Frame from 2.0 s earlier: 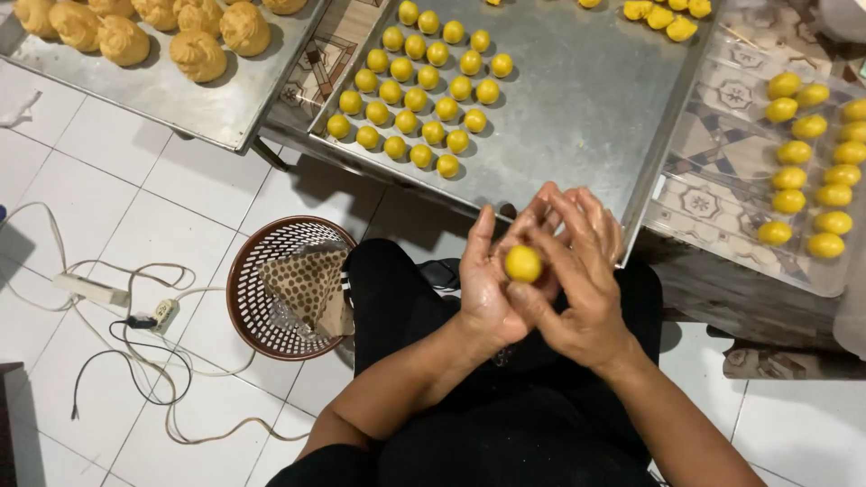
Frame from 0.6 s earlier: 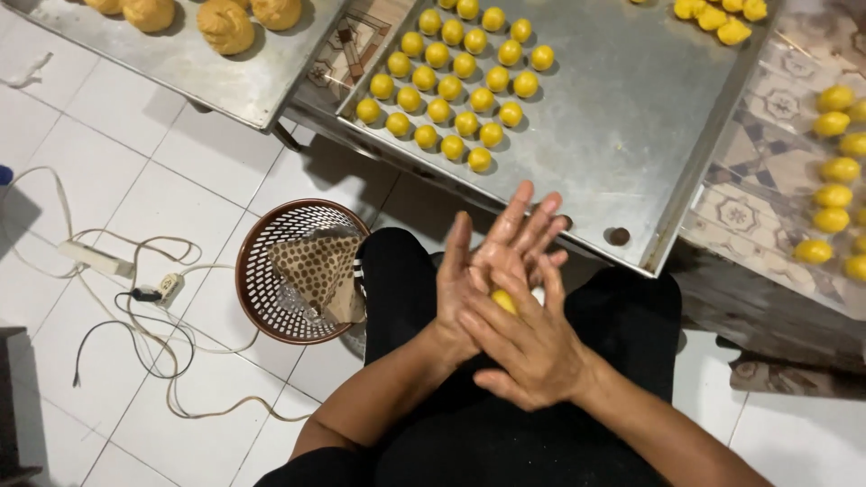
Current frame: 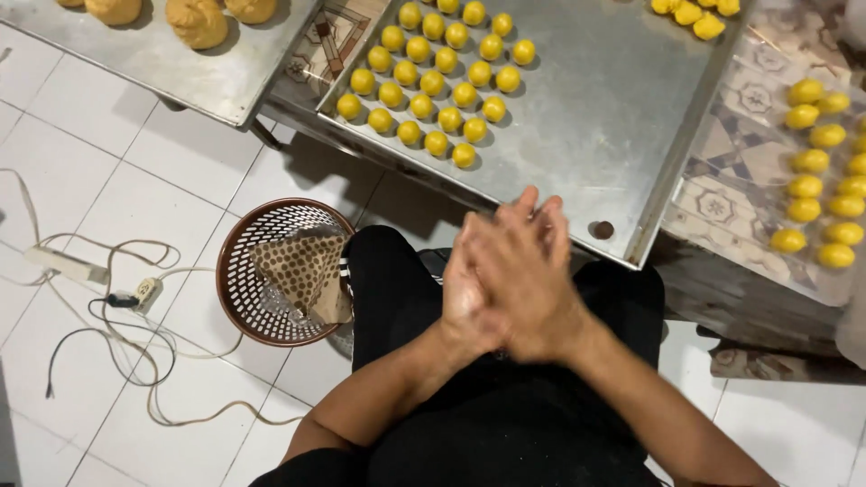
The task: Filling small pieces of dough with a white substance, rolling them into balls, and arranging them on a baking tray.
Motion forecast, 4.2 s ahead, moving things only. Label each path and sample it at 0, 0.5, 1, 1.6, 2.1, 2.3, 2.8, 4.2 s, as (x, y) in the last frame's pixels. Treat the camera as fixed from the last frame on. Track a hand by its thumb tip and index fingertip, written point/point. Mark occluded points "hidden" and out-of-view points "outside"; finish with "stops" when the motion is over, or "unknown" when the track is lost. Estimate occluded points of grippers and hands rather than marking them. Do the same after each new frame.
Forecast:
yellow dough ball: (506, 294) (509, 289) (503, 280) (496, 270) (471, 278) hidden hidden (472, 290)
left hand: (472, 222)/(533, 196) (440, 214)/(514, 180) (460, 228)/(527, 208) (439, 227)/(510, 196) (417, 219)/(481, 188) (416, 216)/(480, 179) (427, 242)/(495, 204) (409, 237)/(481, 195)
right hand: (480, 312)/(468, 237) (481, 374)/(469, 298) (472, 326)/(467, 247) (486, 304)/(485, 235) (507, 330)/(483, 247) (462, 381)/(439, 301) (455, 341)/(425, 284) (470, 323)/(455, 262)

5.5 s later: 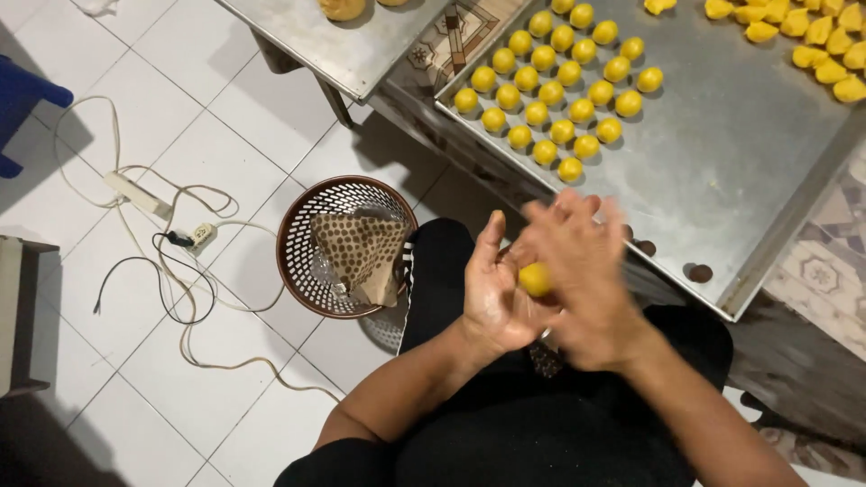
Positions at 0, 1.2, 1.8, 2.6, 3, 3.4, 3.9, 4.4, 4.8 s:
yellow dough ball: (534, 279) (556, 263) (559, 281) (535, 293) (534, 313) (531, 302) (528, 288) (525, 274) (520, 288)
left hand: (498, 216)/(574, 200) (498, 213)/(578, 197) (544, 264)/(576, 256) (512, 229)/(578, 231) (494, 224)/(569, 202) (501, 236)/(580, 219) (507, 210)/(580, 192) (496, 226)/(559, 213) (512, 230)/(565, 216)
right hand: (552, 318)/(527, 233) (554, 301)/(565, 228) (550, 307)/(562, 246) (514, 328)/(538, 264) (496, 378)/(484, 313) (496, 326)/(487, 266) (514, 339)/(502, 277) (509, 285)/(510, 218) (503, 295)/(497, 226)

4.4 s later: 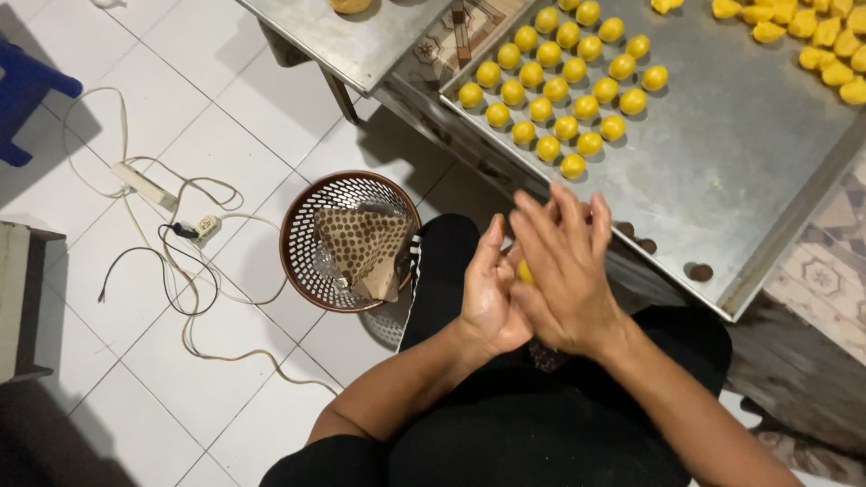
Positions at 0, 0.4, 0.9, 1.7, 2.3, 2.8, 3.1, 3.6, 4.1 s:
yellow dough ball: (526, 272) (521, 285) (516, 301) (679, 422) (584, 340) (557, 308) (549, 288) hidden hidden
left hand: (499, 223)/(562, 213) (515, 228)/(568, 216) (507, 241)/(561, 238) (737, 399)/(813, 412) (612, 306)/(681, 303) (560, 245)/(635, 253) (525, 203)/(617, 194) (535, 236)/(593, 208) (514, 223)/(576, 202)
right hand: (510, 282)/(513, 215) (504, 291)/(500, 223) (593, 319)/(574, 241) (428, 337)/(406, 304) (850, 0)/outside outside (852, 237)/outside (512, 284)/(489, 220) (501, 340)/(479, 292)

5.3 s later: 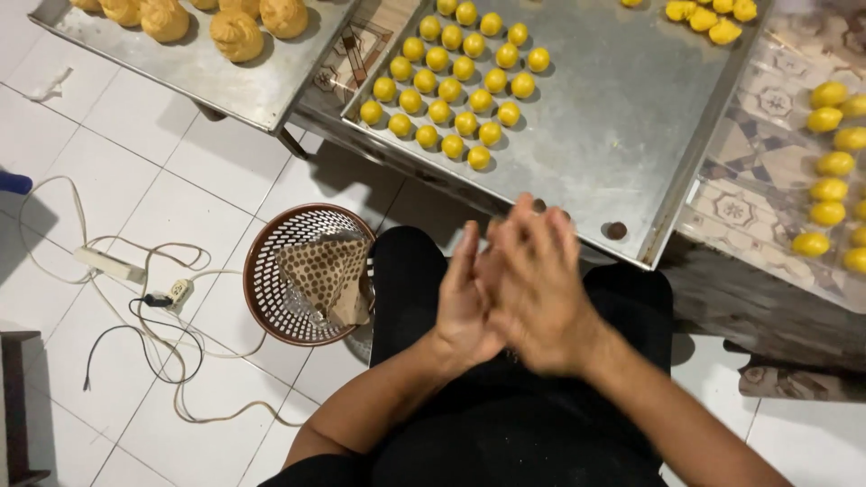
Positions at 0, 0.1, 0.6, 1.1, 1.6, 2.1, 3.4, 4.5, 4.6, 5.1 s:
yellow dough ball: hidden (505, 311) hidden hidden hidden hidden hidden hidden (546, 276) (532, 283)
left hand: (471, 233)/(512, 236) (470, 227)/(531, 195) (476, 237)/(534, 216) (466, 253)/(552, 209) (490, 223)/(543, 206) (513, 261)/(560, 227) (501, 257)/(537, 235) (511, 243)/(570, 218) (513, 246)/(565, 238) (499, 219)/(565, 213)
right hand: (487, 311)/(477, 260) (463, 365)/(431, 331) (494, 285)/(480, 231) (460, 350)/(438, 314) (505, 287)/(494, 230) (494, 320)/(468, 265) (477, 301)/(457, 246) (506, 337)/(488, 279) (524, 270)/(524, 226) (596, 289)/(572, 207)

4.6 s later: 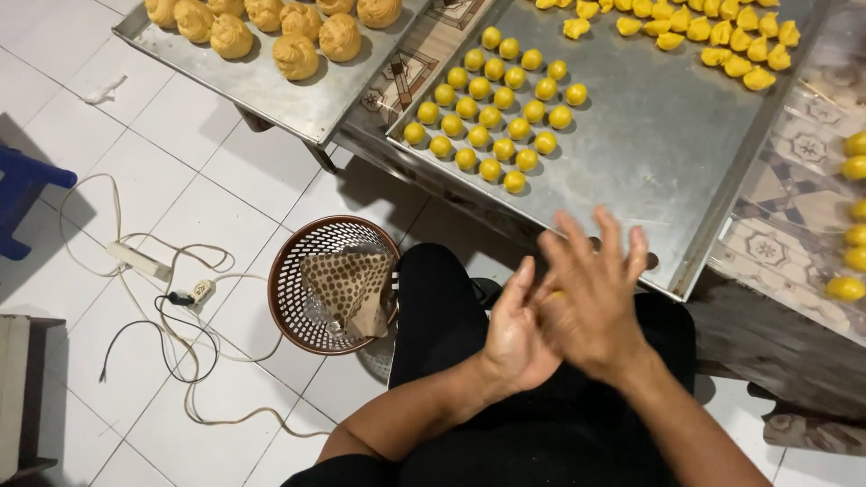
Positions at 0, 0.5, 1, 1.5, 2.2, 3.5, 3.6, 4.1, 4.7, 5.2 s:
yellow dough ball: (556, 296) (542, 303) (533, 303) (537, 315) (544, 306) hidden hidden (544, 320) (553, 300) (561, 311)
left hand: (526, 266)/(576, 261) (514, 239)/(578, 238) (494, 246)/(554, 234) (508, 249)/(570, 232) (514, 233)/(575, 228) (559, 276)/(573, 219) (531, 266)/(582, 254) (514, 236)/(578, 208) (520, 253)/(557, 245) (535, 254)/(595, 260)
right hand: (535, 289)/(537, 246) (602, 309)/(583, 231) (525, 311)/(525, 251) (506, 369)/(494, 317) (582, 351)/(578, 268) (535, 344)/(514, 262) (562, 303)/(553, 221) (523, 367)/(511, 298) (547, 300)/(541, 229) (564, 343)/(579, 278)

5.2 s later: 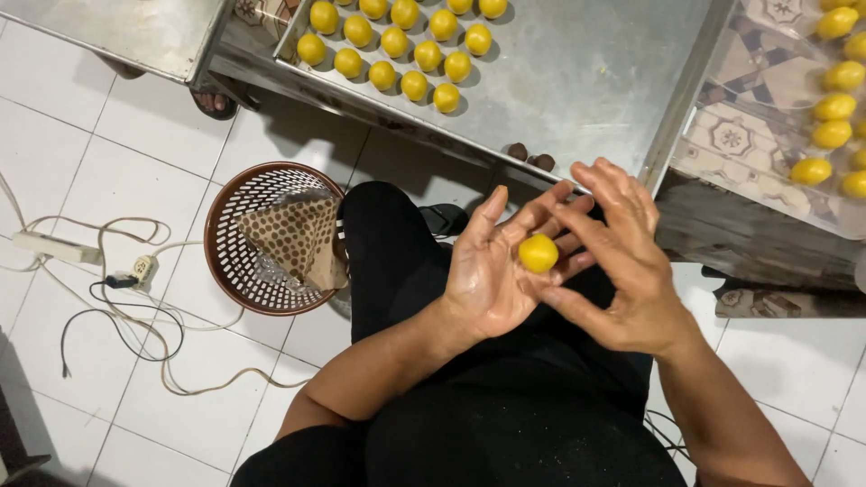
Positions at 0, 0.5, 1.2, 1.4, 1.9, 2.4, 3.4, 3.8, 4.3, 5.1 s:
yellow dough ball: (537, 253) (553, 254) (554, 270) (557, 272) (551, 272) (515, 266) hidden hidden hidden (534, 272)
left hand: (500, 191)/(570, 187) (540, 252)/(567, 243) (544, 279)/(560, 228) (542, 281)/(557, 225) (537, 270)/(548, 220) (504, 211)/(545, 214) (449, 215)/(519, 188) (462, 202)/(506, 185) (465, 221)/(522, 190) (498, 211)/(553, 222)
right hand: (543, 292)/(552, 215) (540, 276)/(553, 235) (545, 297)/(545, 242) (543, 301)/(542, 247) (534, 295)/(533, 242) (523, 295)/(525, 207) (439, 326)/(405, 287) (464, 303)/(441, 238) (445, 280)/(418, 216) (525, 295)/(523, 264)

